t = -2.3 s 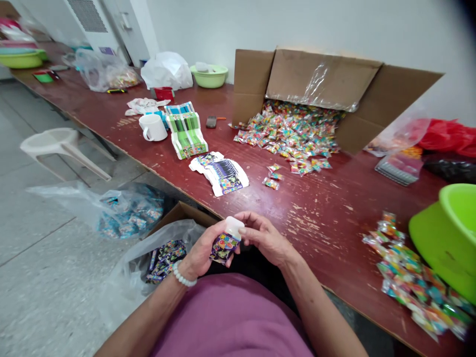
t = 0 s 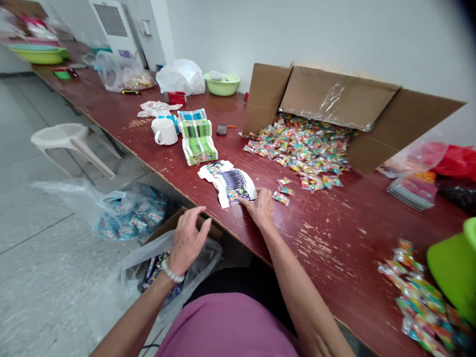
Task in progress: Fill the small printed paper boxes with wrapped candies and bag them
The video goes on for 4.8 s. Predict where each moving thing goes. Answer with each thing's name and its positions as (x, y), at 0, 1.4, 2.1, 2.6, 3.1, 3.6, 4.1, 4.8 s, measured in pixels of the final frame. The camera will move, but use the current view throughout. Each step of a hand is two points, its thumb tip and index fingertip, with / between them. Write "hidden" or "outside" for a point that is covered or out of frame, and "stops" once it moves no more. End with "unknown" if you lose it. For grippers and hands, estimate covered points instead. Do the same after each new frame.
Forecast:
small purple printed paper box: (238, 195) (235, 248) (241, 241) (241, 254) (239, 253) (240, 252) (241, 252) (245, 254)
left hand: (209, 219)/(207, 208) (252, 255)/(248, 248) (247, 241)/(238, 219) (246, 240)/(241, 230) (237, 223)/(250, 236) (239, 226)/(252, 252) (242, 228)/(253, 233) (250, 243)/(249, 240)
right hand: (240, 198)/(255, 192) (244, 239)/(236, 235) (252, 227)/(248, 223) (250, 229)/(249, 227) (248, 233)/(250, 239) (250, 233)/(248, 235) (253, 236)/(251, 240) (278, 199)/(274, 195)

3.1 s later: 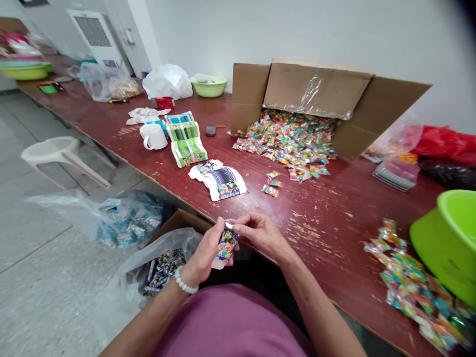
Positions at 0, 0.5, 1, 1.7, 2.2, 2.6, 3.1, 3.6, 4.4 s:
small purple printed paper box: (226, 244) (227, 244) (229, 245) (234, 247) (210, 274) (222, 245) (223, 246) (220, 254) (219, 252)
colorful wrapped candy: (270, 190) (270, 190) (270, 190) (266, 187) (255, 201) (229, 239) (231, 236) hidden hidden
left hand: (223, 217)/(239, 228) (225, 219)/(240, 242) (228, 220)/(242, 225) (237, 235)/(238, 232) (208, 281)/(211, 272) (225, 256)/(229, 247) (229, 255)/(232, 241) (223, 233)/(236, 240) (216, 225)/(233, 237)
right hand: (233, 225)/(237, 230) (235, 224)/(235, 227) (239, 227)/(238, 231) (265, 191)/(262, 188) (257, 202)/(259, 204) (233, 237)/(229, 242) (235, 227)/(235, 221) (229, 240)/(230, 228) (220, 234)/(222, 238)

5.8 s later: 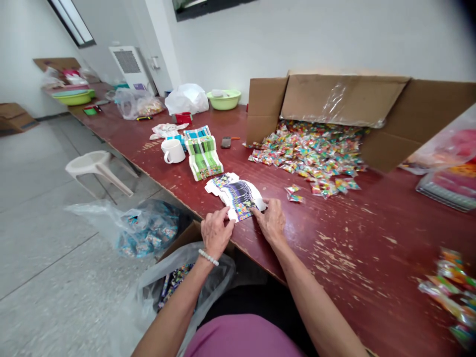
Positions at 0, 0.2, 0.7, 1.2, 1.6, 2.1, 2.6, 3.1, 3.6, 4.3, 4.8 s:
small purple printed paper box: hidden hidden (242, 277) (230, 252) (243, 264) (253, 259) (251, 273) (244, 279) (247, 278) (234, 299) (230, 275)
small purple printed paper box: (244, 207) (247, 210) (249, 267) (270, 242) (274, 252) stops
colorful wrapped candy: (296, 198) (296, 198) (296, 198) (296, 198) (296, 198) (296, 198) (296, 198) (296, 198) (296, 198) (296, 200) (259, 248)
left hand: (232, 220)/(229, 209) (232, 220)/(227, 207) (254, 281)/(265, 276) (240, 254)/(247, 248) (264, 270)/(258, 267) (254, 261)/(238, 231) (252, 257)/(249, 251) (240, 244)/(254, 242) (243, 245)/(258, 244) (238, 298)/(231, 286) (234, 277)/(238, 266)
right hand: (253, 206)/(262, 202) (263, 202)/(265, 207) (262, 243)/(263, 248) (282, 220)/(284, 218) (258, 251)/(261, 225) (260, 243)/(267, 226) (259, 249)/(261, 242) (256, 257)/(253, 263) (256, 258)/(254, 264) (300, 205)/(296, 203) (269, 253)/(259, 249)

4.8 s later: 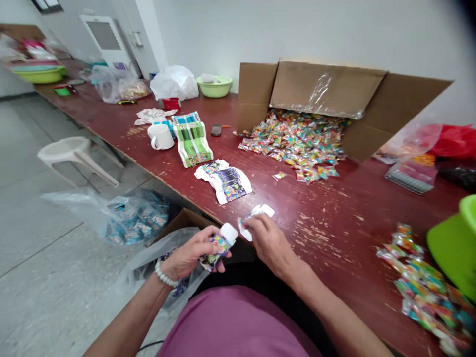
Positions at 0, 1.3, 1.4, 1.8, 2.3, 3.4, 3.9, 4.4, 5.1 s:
small purple printed paper box: (216, 250) (226, 250) (227, 249) (225, 253) (226, 256) (207, 251) hidden hidden hidden
small purple printed paper box: (256, 218) (256, 218) (256, 218) (256, 218) (256, 218) (256, 218) (252, 226) (247, 243) (234, 259)
colorful wrapped candy: (242, 224) (231, 234) (234, 233) hidden hidden hidden hidden hidden hidden
left hand: (220, 251)/(223, 242) (232, 255)/(240, 236) (234, 255)/(241, 236) (234, 242)/(243, 236) (231, 233)/(237, 237) (210, 232)/(217, 229) (197, 240)/(198, 235) (246, 250)/(242, 248) (250, 272)/(254, 257)
right hand: (252, 229)/(244, 226) (241, 233)/(234, 230) (242, 231)/(238, 225) (245, 230)/(242, 213) (233, 236)/(233, 238) (236, 237)/(236, 229) (251, 228)/(260, 217) (248, 238)/(251, 228) (244, 251)/(243, 250)

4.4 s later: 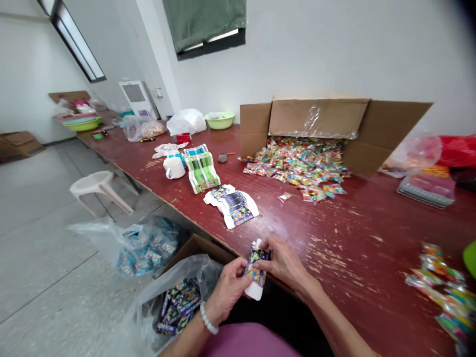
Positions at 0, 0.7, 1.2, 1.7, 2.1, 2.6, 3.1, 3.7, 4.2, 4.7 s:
small purple printed paper box: (257, 269) (244, 283) (245, 264) (247, 263) (250, 275) (250, 276) (244, 280) (247, 275) (247, 262) (250, 264)
left hand: (259, 277)/(254, 276) (263, 302)/(266, 285) (262, 270)/(259, 269) (249, 262)/(242, 243) (250, 260)/(248, 257) (251, 261)/(247, 257) (238, 246)/(254, 253) (241, 246)/(259, 252) (248, 241)/(260, 244) (252, 256)/(257, 255)
right hand: (260, 264)/(262, 253) (256, 278)/(255, 277) (253, 251)/(255, 258) (255, 248)/(254, 249) (253, 252)/(255, 253) (253, 253)/(253, 247) (248, 257)/(248, 262) (251, 256)/(253, 262) (255, 247)/(255, 256) (274, 208)/(273, 199)

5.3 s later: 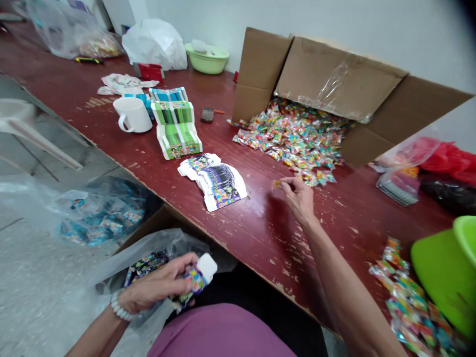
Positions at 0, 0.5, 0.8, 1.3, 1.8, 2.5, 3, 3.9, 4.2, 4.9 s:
small purple printed paper box: (193, 282) (228, 272) (226, 285) (226, 287) (224, 288) (216, 289) hidden hidden hidden hidden
small purple printed paper box: (227, 195) (227, 195) (227, 195) (227, 195) (227, 195) (227, 195) (227, 195) (233, 209) (238, 222) (243, 269)
colorful wrapped candy: (277, 183) (239, 260) hidden hidden hidden hidden hidden hidden hidden hidden
left hand: (199, 286)/(204, 278) (236, 285)/(240, 271) (229, 252)/(241, 261) (232, 258)/(236, 258) (225, 247)/(239, 239) (226, 254)/(238, 244) (183, 241)/(177, 222) (228, 222)/(220, 214) (241, 238)/(240, 228) (238, 265)/(260, 263)
right hand: (284, 183)/(278, 183) (242, 253)/(237, 255) (240, 266)/(234, 265) (234, 264)/(234, 263) (229, 270)/(231, 265) (220, 290)/(220, 275) (237, 196)/(248, 191) (256, 200)/(260, 201) (260, 206)/(263, 207) (261, 244)/(262, 243)

